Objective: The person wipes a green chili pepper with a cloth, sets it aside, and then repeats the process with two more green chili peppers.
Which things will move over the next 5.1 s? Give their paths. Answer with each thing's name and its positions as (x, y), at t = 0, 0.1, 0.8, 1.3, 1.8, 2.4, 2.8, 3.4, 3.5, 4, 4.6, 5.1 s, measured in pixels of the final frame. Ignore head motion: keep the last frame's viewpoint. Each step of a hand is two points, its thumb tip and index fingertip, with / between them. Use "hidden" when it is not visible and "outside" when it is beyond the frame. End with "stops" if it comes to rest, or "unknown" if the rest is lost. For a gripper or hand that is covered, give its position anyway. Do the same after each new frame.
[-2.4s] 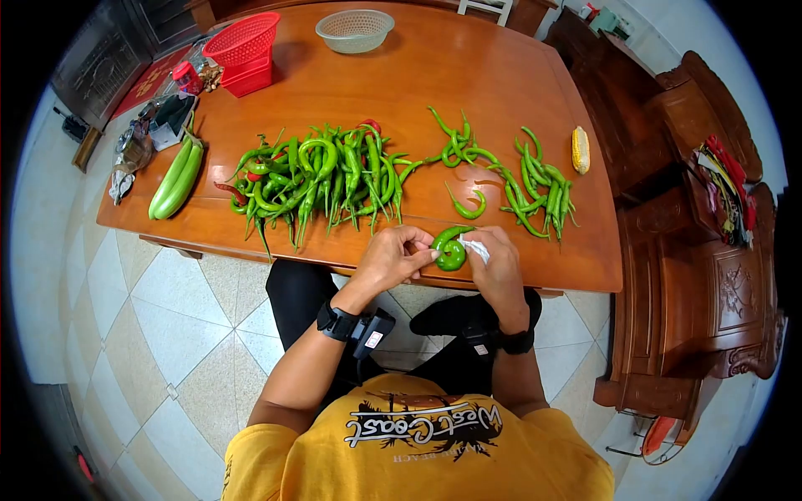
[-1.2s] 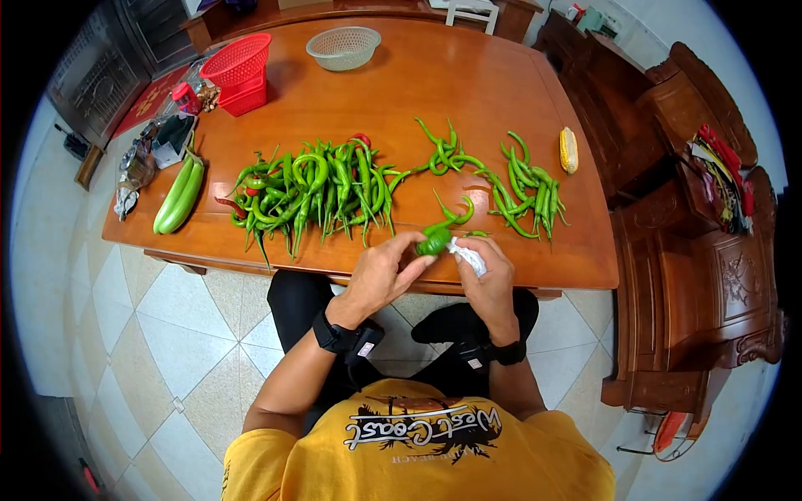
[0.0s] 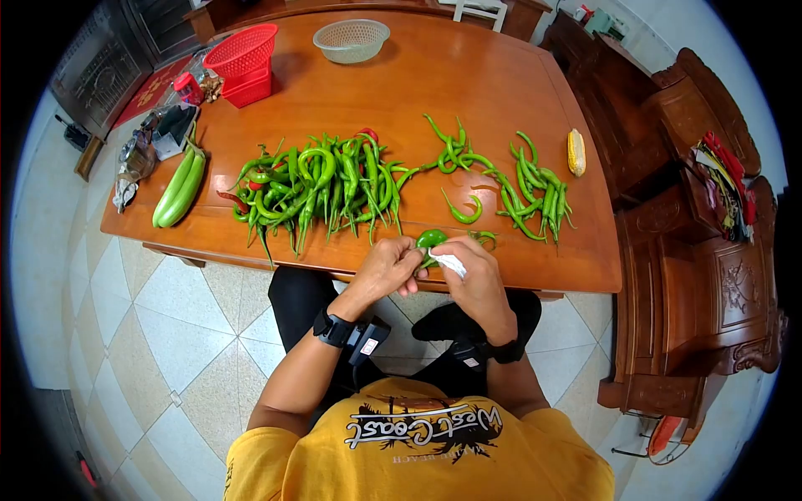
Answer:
small white cloth: (450, 263) (455, 262) (460, 267) (471, 249) (447, 250) (441, 261) (442, 252) (444, 250) (444, 253) (444, 256) (452, 243) (444, 258)
right hand: (446, 264)/(438, 249) (453, 265)/(445, 250) (456, 270)/(450, 256) (464, 250)/(463, 237) (449, 254)/(444, 234) (441, 267)/(435, 249) (445, 254)/(434, 238) (438, 250)/(442, 239) (437, 251)/(440, 243) (442, 252)/(441, 246) (444, 240)/(446, 234) (437, 257)/(438, 248)

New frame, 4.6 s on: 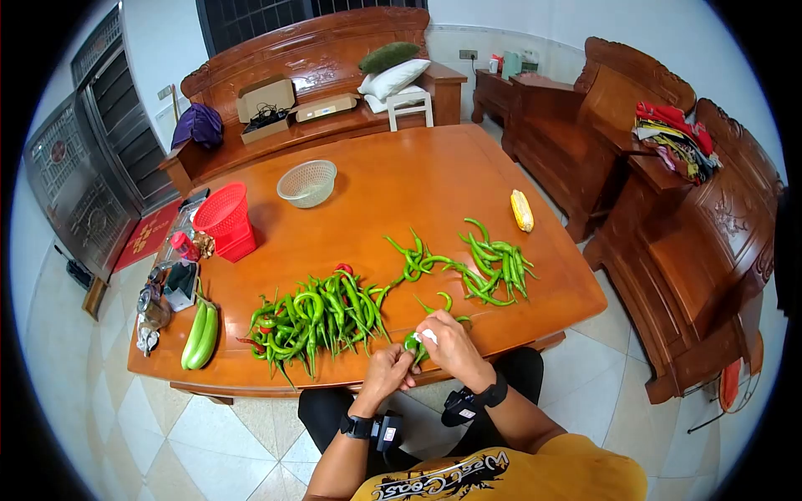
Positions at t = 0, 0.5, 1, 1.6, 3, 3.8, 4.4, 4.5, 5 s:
small white cloth: (429, 336) (426, 349) (421, 338) (416, 340) (431, 360) (440, 342) (429, 338) (436, 337) (435, 345)
right hand: (421, 335)/(422, 330) (420, 349)/(419, 342) (416, 340)/(414, 334) (412, 343)/(409, 334) (424, 361)/(420, 354) (433, 343)/(430, 335) (423, 340)/(420, 332) (430, 340)/(427, 332) (427, 346)/(425, 339)

